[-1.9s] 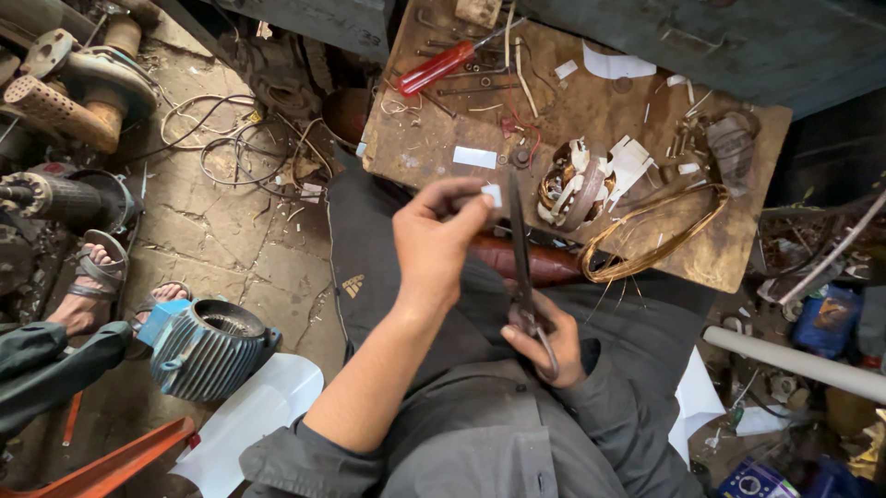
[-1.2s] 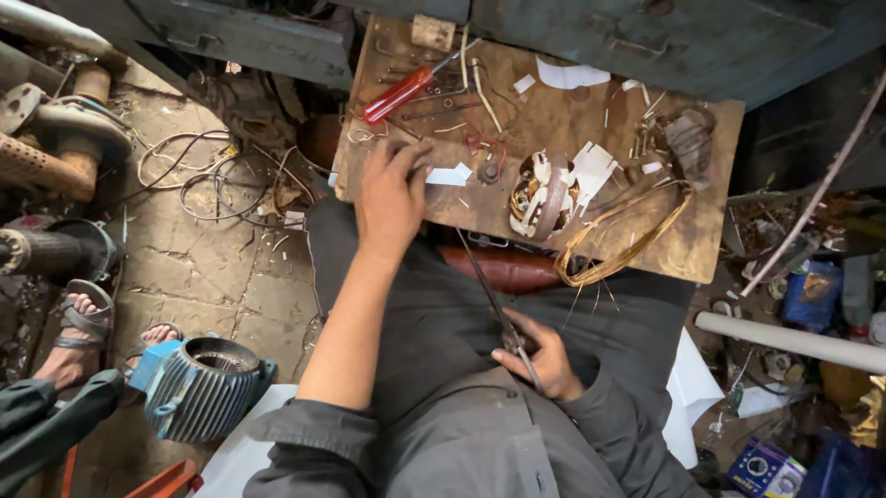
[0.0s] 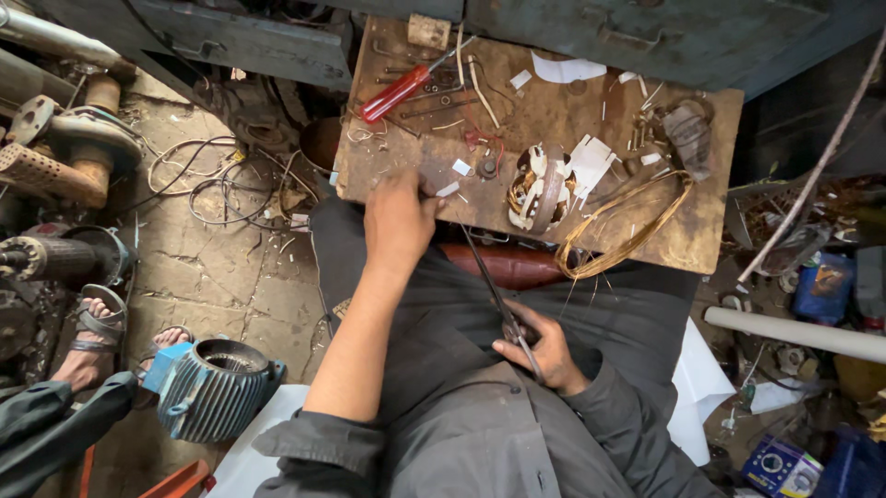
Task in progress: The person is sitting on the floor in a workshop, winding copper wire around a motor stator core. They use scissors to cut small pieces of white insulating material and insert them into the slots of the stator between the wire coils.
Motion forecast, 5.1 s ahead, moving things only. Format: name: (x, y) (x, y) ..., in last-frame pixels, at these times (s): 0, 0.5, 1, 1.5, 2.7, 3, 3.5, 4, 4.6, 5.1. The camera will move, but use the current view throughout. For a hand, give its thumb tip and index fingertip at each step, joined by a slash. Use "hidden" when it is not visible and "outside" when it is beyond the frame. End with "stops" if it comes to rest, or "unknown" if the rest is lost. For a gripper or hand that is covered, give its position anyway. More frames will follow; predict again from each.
large metal scissors: (504, 311) (487, 271) (481, 271) (481, 279) (488, 271) (489, 272) (488, 280) (490, 278) (491, 271) (491, 271)
white insulation paper strip: (447, 190) (462, 169) (467, 185) (470, 200) (479, 195) (480, 198) (479, 209) (435, 152) (476, 200) (476, 204)
left hand: (440, 198)/(421, 186) (437, 185)/(435, 168) (442, 194)/(440, 185) (446, 205)/(442, 205) (462, 202)/(457, 191) (462, 204)/(457, 195) (460, 213)/(455, 215) (434, 162)/(428, 153) (466, 203)/(464, 192) (464, 208)/(462, 202)
right hand: (497, 350)/(498, 302) (481, 317)/(476, 271) (476, 314)/(473, 270) (477, 318)/(474, 276) (480, 323)/(480, 279) stops

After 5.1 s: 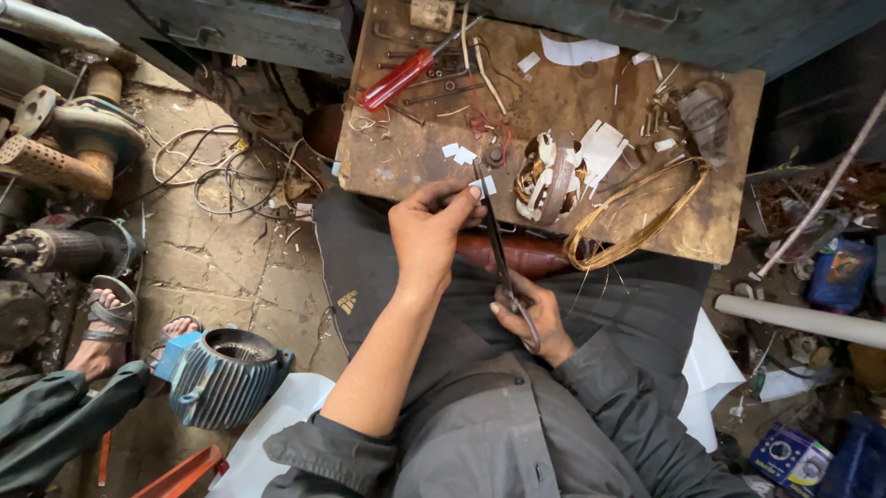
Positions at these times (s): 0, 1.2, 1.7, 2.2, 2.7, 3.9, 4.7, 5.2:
large metal scissors: (500, 257) (566, 363) (564, 355) stops
white insulation paper strip: (483, 187) (439, 160) (576, 300) (611, 303) (621, 261) hidden hidden hidden
left hand: (471, 191)/(469, 185) (442, 159)/(440, 144) (558, 293)/(560, 272) (595, 300)/(599, 290) (490, 206)/(470, 168) (554, 131)/(560, 124) (553, 137)/(559, 130) (556, 145)/(558, 132)
right hand: (493, 311)/(490, 268) (611, 401)/(589, 355) (579, 308)/(596, 280) (617, 303)/(630, 289) (628, 273)/(633, 265) (564, 195)/(563, 181) (554, 206)/(560, 187) (552, 189)/(564, 186)

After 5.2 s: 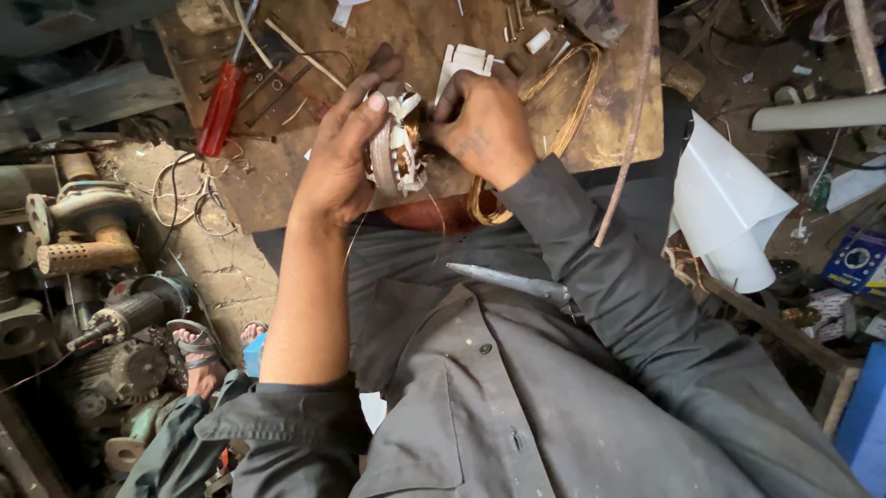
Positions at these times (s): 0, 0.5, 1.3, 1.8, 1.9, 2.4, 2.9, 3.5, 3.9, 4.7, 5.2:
motor stator with copper windings: (396, 141) (397, 139) (395, 152) (396, 169) (394, 177) (397, 176) (398, 176) (395, 172) (398, 174) (392, 175) (396, 186)
left hand: (380, 101)/(396, 67) (361, 112)/(384, 62) (386, 167)/(372, 94) (369, 202)/(373, 171) (371, 204)/(379, 166) (376, 199)/(380, 162) (374, 195)/(388, 171) (376, 182)/(383, 155) (390, 184)/(383, 151) (388, 196)/(387, 166) (375, 198)/(383, 174)
right hand: (435, 125)/(448, 115) (429, 122)/(438, 105) (441, 157)/(442, 129) (441, 189)/(435, 173) (439, 190)/(438, 175) (433, 186)/(429, 157) (442, 190)/(439, 168) (439, 190)/(435, 170) (448, 192)/(428, 158) (447, 177)/(437, 161) (444, 193)/(450, 182)

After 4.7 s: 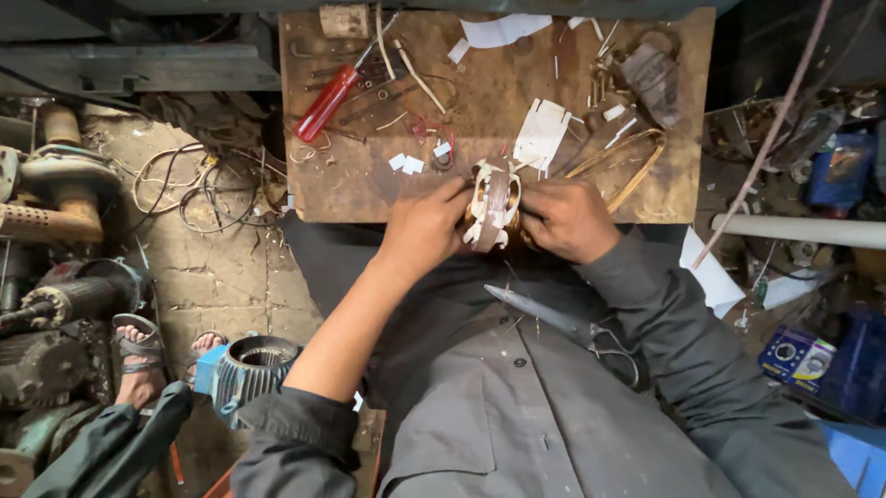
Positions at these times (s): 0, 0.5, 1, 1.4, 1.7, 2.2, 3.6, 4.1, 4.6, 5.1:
motor stator with copper windings: (493, 206) (488, 218) (477, 219) (477, 220) (474, 216) (468, 217) (467, 225) (462, 226) (460, 211) (464, 209)
left hand: (465, 225)/(474, 199) (449, 225)/(467, 205) (456, 230)/(467, 215) (462, 229)/(473, 209) (467, 226)/(473, 206) (455, 227)/(465, 207) (436, 250)/(458, 222) (450, 255)/(452, 213) (457, 265)/(449, 223) (466, 255)/(458, 220)
right hand: (525, 219)/(521, 204) (515, 233)/(522, 224) (509, 233)/(503, 211) (510, 237)/(506, 215) (512, 233)/(508, 212) (504, 220)/(500, 216) (505, 229)/(500, 226) (501, 238)/(494, 224) (504, 227)/(502, 216) (504, 229)/(504, 210)

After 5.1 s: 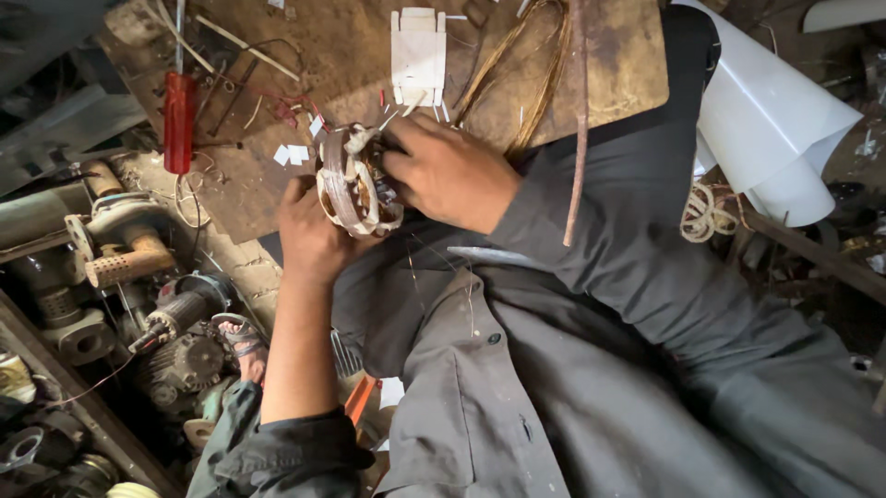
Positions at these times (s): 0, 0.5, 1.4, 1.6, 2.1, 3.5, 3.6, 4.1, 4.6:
left hand: (393, 225)/(360, 195) (380, 225)/(362, 205) (366, 212)/(345, 201) (364, 215)/(342, 198) (371, 216)/(346, 200) (373, 221)/(349, 196) (372, 223)/(349, 195) (387, 224)/(347, 191) (382, 227)/(350, 187)
right hand: (405, 191)/(397, 167) (398, 175)/(393, 169) (404, 184)/(406, 174) (401, 186)/(404, 178) (399, 198)/(400, 175) (416, 197)/(412, 182) (416, 195)/(409, 181) (412, 190)/(410, 181) (425, 193)/(417, 189)

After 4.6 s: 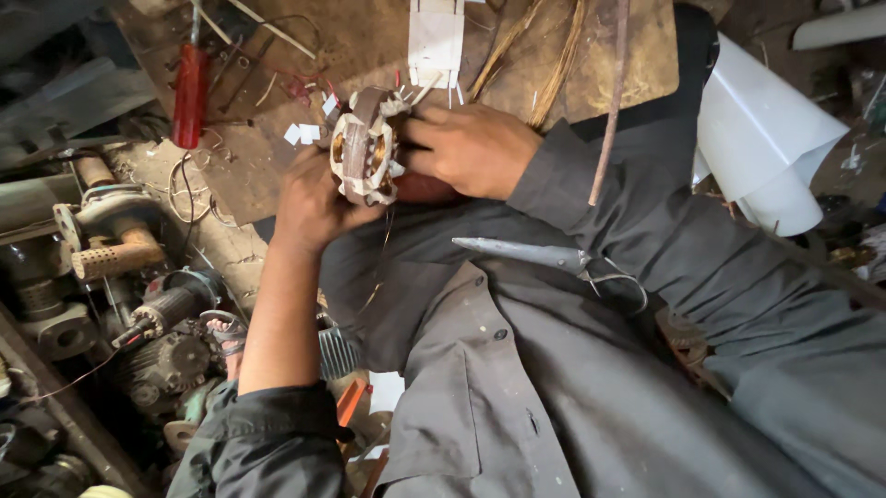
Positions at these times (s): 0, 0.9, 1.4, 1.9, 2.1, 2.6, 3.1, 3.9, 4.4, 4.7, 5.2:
motor stator with copper windings: (364, 148) (365, 154) (352, 157) (319, 162) (313, 156) (290, 133) (290, 133) (316, 161) (343, 171) (344, 168) (363, 170)
small white insulation piece: (292, 134) (292, 134) (292, 134) (226, 146) (183, 153) (282, 153) (387, 152) (411, 149) (404, 187) (377, 181) hidden
left hand: (390, 204)/(363, 160) (302, 179)/(273, 157) (306, 137)/(292, 131) (277, 128)/(257, 122) (204, 153)/(184, 140) (374, 163)/(350, 111) (373, 176)/(363, 134) (351, 164)/(321, 118) (328, 175)/(323, 122) (325, 175)/(321, 122) (357, 179)/(346, 131)
right hand: (437, 170)/(429, 166) (416, 194)/(418, 166) (363, 203)/(358, 156) (335, 201)/(334, 148) (335, 196)/(333, 139) (425, 160)/(421, 134) (436, 130)/(430, 109) (435, 151)/(444, 140) (422, 185)/(428, 175) (398, 183)/(403, 174) (400, 187)/(398, 181)

